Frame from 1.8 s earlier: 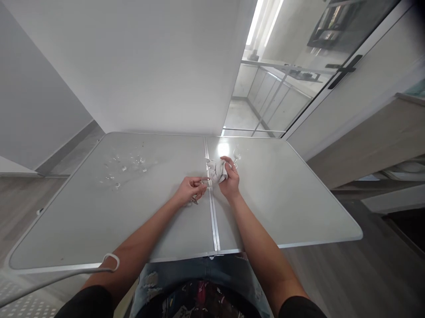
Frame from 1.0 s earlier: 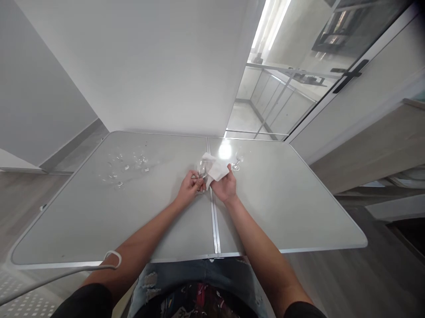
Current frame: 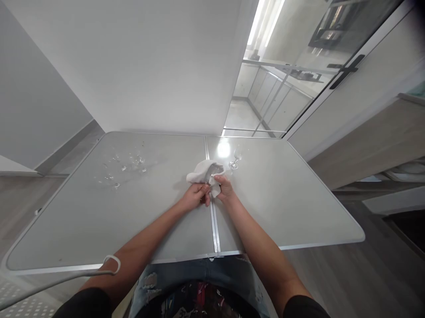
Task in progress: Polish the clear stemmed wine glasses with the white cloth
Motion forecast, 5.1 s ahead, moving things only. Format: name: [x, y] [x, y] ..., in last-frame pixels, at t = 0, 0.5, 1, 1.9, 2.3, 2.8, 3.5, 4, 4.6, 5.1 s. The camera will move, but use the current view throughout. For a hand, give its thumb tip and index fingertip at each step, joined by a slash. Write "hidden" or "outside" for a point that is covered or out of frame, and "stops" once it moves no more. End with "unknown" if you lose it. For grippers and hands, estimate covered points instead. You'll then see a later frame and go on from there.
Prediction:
white cloth: [207, 172] [211, 172] [205, 180] [198, 177] [195, 179] [201, 185] [194, 190] [193, 189] [198, 182] [203, 175]
clear stemmed wine glass: [212, 179] [209, 178] [213, 184] [200, 172] [199, 172] [198, 170] [187, 176] [184, 174] [185, 173] [180, 171]
left hand: [209, 184]/[205, 197] [207, 187]/[202, 194] [202, 192]/[200, 193] [199, 182]/[200, 187] [198, 179]/[196, 186] [196, 178]/[192, 173] [187, 173]/[187, 167] [183, 171]/[185, 166] [184, 170]/[187, 164] [186, 173]/[174, 165]
right hand: [214, 177]/[211, 173] [205, 176]/[207, 170] [214, 170]/[212, 176] [202, 174]/[199, 171] [201, 175]/[197, 173] [202, 175]/[197, 179] [192, 180]/[194, 184] [191, 182]/[192, 185] [205, 168]/[202, 174] [201, 173]/[203, 169]

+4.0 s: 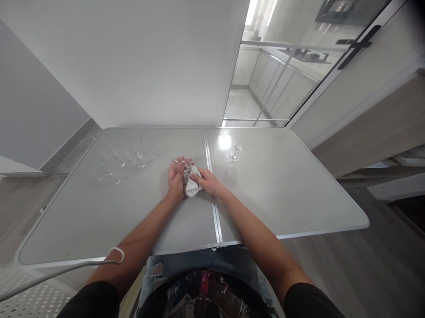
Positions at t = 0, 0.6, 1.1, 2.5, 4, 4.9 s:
white cloth: [193, 183] [197, 176] [202, 169] [201, 172] hidden [245, 172]
clear stemmed wine glass: [183, 168] [183, 167] [176, 165] [175, 166] hidden [251, 156]
left hand: [181, 165]/[184, 159] [182, 164]/[185, 158] [184, 167]/[172, 159] [186, 167]/[175, 159] [192, 170]/[192, 161] [195, 169]/[200, 171]
right hand: [190, 176]/[191, 179] [204, 161]/[201, 167] [201, 166]/[203, 162] [199, 174]/[199, 169] unknown

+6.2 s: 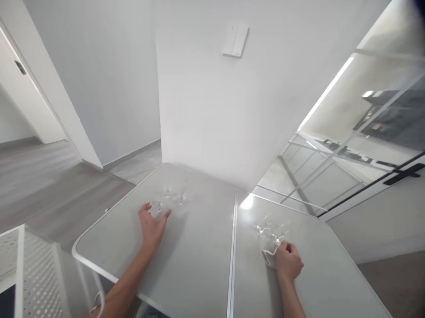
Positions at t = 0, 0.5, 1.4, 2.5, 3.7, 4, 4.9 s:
white cloth: [270, 258] [276, 267] [234, 251] [239, 279] [240, 262] [241, 264] [237, 264]
clear stemmed wine glass: [156, 208] [158, 204] [217, 247] [221, 277] [228, 259] [227, 263] [227, 264]
left hand: [168, 212]/[149, 204] [166, 205]/[156, 198] [215, 258]/[220, 238] [234, 289]/[225, 293] [229, 269]/[226, 252] [233, 276]/[227, 274] [235, 276]/[228, 268]
right hand: [284, 242]/[282, 244] [284, 266]/[282, 262] [234, 260]/[237, 244] [245, 292]/[239, 249] [247, 255]/[239, 233] [250, 271]/[236, 242] [246, 260]/[234, 242]

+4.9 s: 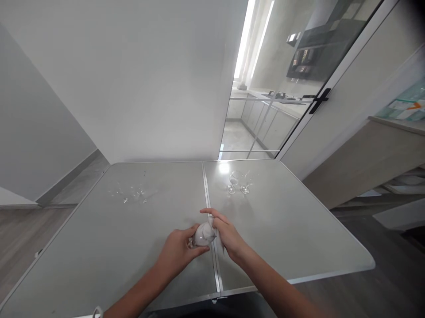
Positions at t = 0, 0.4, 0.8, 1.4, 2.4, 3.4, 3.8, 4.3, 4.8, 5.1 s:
white cloth: [207, 232] [209, 229] [236, 213] [221, 211] [207, 205] [203, 238] [208, 246] [200, 224] [195, 223] [201, 228]
clear stemmed wine glass: [201, 236] [202, 233] [194, 226] [216, 224] [208, 223] [201, 221] [203, 219] [197, 201] [192, 201] [196, 201]
left hand: [207, 245]/[203, 239] [209, 247]/[206, 236] [199, 224]/[197, 217] [215, 230]/[212, 248] [206, 237]/[205, 247] [204, 237]/[207, 235] [204, 228]/[201, 228] [203, 198]/[201, 197] [197, 200]/[197, 197] [191, 198]/[202, 200]
right hand: [214, 225]/[202, 214] [217, 225]/[204, 218] [243, 212]/[241, 205] [218, 225]/[216, 223] [207, 233]/[197, 229] [205, 227]/[202, 215] [208, 225]/[204, 226] [200, 211]/[200, 207] [196, 213]/[196, 207] [197, 212]/[194, 220]

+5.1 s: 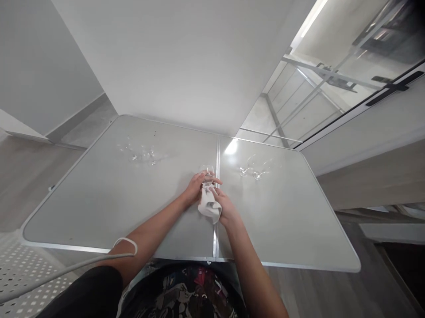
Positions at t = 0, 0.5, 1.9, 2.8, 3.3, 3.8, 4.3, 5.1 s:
white cloth: [209, 205] [202, 203] [213, 201] [219, 197] [216, 198] [232, 186] [209, 194] [213, 207]
clear stemmed wine glass: [209, 178] [207, 179] [207, 180] [211, 185] [210, 182] [206, 176] [206, 178] [217, 185]
left hand: [205, 174]/[214, 177] [205, 173]/[212, 175] [209, 186]/[206, 171] [216, 194]/[212, 175] [213, 192]/[210, 174] [205, 174]/[208, 170] [205, 176]/[213, 172] [213, 199]/[220, 178]
right hand: [208, 189]/[203, 195] [207, 189]/[205, 193] [220, 190]/[216, 188] [220, 191]/[220, 183] [217, 191]/[217, 185] [230, 189]/[234, 178] [210, 199]/[204, 197] [210, 196]/[210, 199]

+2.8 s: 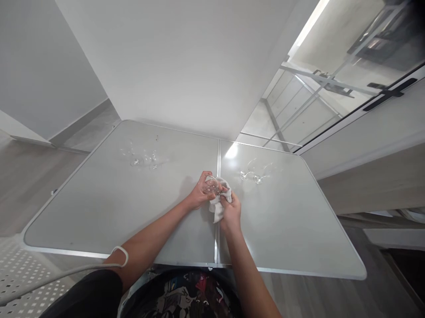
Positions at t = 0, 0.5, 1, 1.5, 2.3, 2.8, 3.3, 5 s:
white cloth: [220, 200] [217, 201] [233, 188] [210, 197] [214, 210] [271, 205] [271, 193] [276, 215]
clear stemmed wine glass: [212, 187] [211, 185] [207, 179] [207, 181] [220, 188] [295, 190] [286, 177] [277, 178]
left hand: [217, 196]/[213, 178] [215, 194]/[211, 177] [206, 177]/[209, 172] [206, 178]/[214, 175] [214, 201]/[221, 181] [212, 182]/[215, 196] [215, 184]/[216, 198] [157, 158]/[137, 155]
right hand: [221, 194]/[221, 186] [219, 193]/[218, 187] [231, 192]/[235, 181] [211, 202]/[205, 199] [211, 199]/[211, 202] [281, 190]/[279, 194] [275, 179]/[274, 182] [287, 208]/[280, 204]

